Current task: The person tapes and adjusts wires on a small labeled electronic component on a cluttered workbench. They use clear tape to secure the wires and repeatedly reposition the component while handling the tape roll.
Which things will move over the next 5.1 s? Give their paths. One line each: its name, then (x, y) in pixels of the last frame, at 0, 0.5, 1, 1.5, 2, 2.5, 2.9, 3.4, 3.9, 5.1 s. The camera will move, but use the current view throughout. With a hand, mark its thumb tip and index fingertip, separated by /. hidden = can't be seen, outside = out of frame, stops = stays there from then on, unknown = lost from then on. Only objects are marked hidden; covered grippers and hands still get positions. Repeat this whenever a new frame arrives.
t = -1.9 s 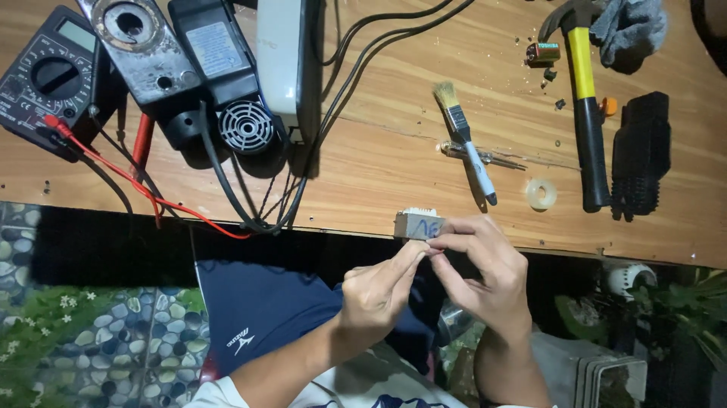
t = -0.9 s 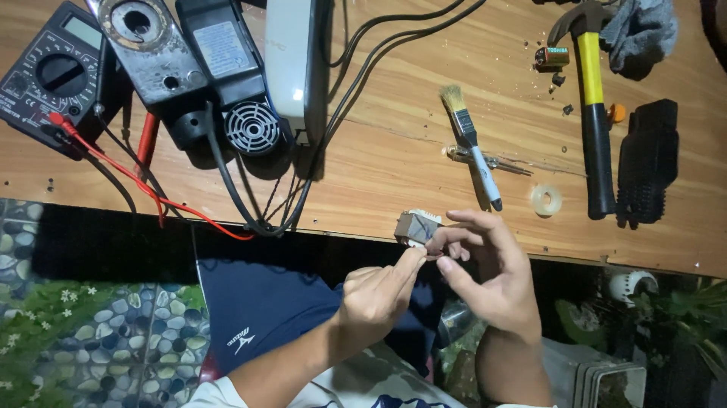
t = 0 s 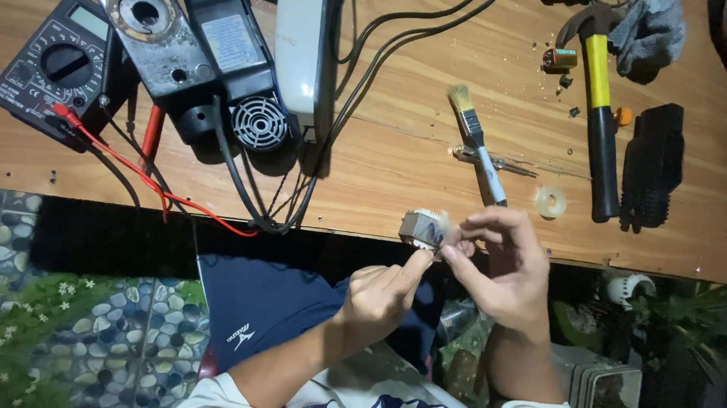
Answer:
left hand: (418, 266)/(423, 252) (416, 261)/(424, 244) (414, 262)/(425, 244) (416, 265)/(428, 245) (417, 265)/(428, 246) (414, 264)/(425, 244) (420, 284)/(434, 256) (412, 276)/(431, 246) (418, 269)/(427, 243) (417, 262)/(419, 244)
right hand: (447, 252)/(472, 223) (432, 278)/(450, 274) (442, 269)/(443, 261) (432, 258)/(437, 247) (432, 260)/(444, 242) (432, 260)/(445, 242) (435, 263)/(450, 247) (435, 261)/(452, 246) (437, 251)/(447, 242) (435, 263)/(458, 238)

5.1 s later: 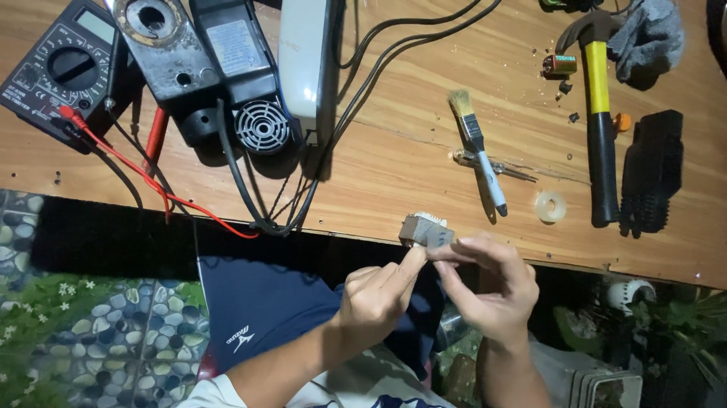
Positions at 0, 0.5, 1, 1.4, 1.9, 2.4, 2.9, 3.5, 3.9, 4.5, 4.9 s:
left hand: (417, 265)/(419, 247) (411, 259)/(429, 249) (413, 264)/(424, 246) (410, 262)/(425, 243) (414, 262)/(418, 244) (414, 258)/(418, 245) (412, 258)/(419, 242) (410, 259)/(415, 244) (412, 258)/(416, 245) (406, 256)/(420, 243) (411, 258)/(419, 243)
right hand: (435, 267)/(458, 241) (436, 268)/(454, 263) (426, 259)/(437, 253) (431, 252)/(441, 249) (429, 251)/(439, 246) (430, 243)/(439, 241) (431, 249)/(442, 241) (432, 247)/(441, 246) (433, 259)/(432, 244) (439, 268)/(426, 257) (426, 268)/(443, 264)

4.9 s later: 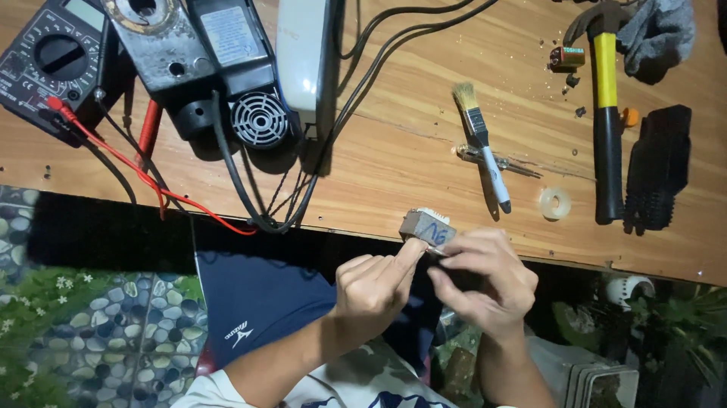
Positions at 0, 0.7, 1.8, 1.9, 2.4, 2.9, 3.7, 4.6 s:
left hand: (412, 256)/(420, 241) (411, 253)/(422, 240) (421, 254)/(419, 242) (413, 259)/(421, 245) (402, 268)/(416, 248) (404, 266)/(416, 250) (405, 264)/(416, 249) (408, 262)/(413, 246)
right hand: (428, 267)/(445, 263) (435, 248)/(447, 239) (440, 259)/(455, 232) (441, 263)/(451, 239) (443, 268)/(444, 245) (434, 273)/(434, 251) (447, 252)/(428, 229) (441, 287)/(451, 278)

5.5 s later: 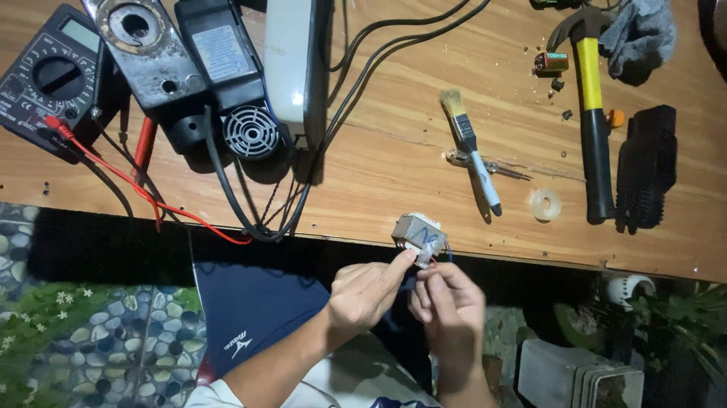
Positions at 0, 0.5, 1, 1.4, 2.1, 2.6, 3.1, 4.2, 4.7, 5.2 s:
left hand: (399, 269)/(409, 251) (395, 267)/(410, 252) (400, 267)/(412, 247) (433, 278)/(424, 249) (409, 257)/(426, 250) (411, 261)/(422, 245) (415, 260)/(424, 244) (405, 271)/(420, 256) (411, 258)/(423, 249) (413, 259)/(423, 251)
right hand: (431, 280)/(419, 276) (439, 263)/(429, 251) (437, 257)/(439, 253) (442, 259)/(441, 251) (435, 270)/(438, 262) (443, 273)/(447, 253) (435, 248)/(437, 249) (439, 265)/(437, 255) (438, 260)/(444, 253) (438, 256)/(442, 255)

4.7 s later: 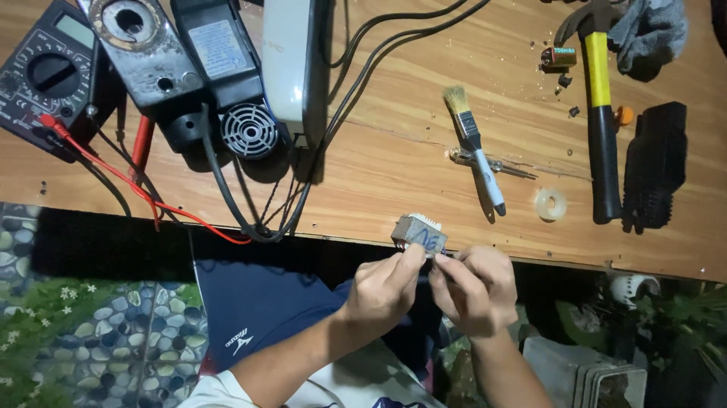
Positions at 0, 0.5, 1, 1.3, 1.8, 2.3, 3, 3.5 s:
right hand: (439, 262)/(445, 256) (438, 259)/(443, 258) (429, 263)/(440, 262) (430, 260)/(443, 249) (433, 253)/(438, 247) (433, 251)/(431, 245) (430, 263)/(427, 250) (430, 279)/(426, 265)

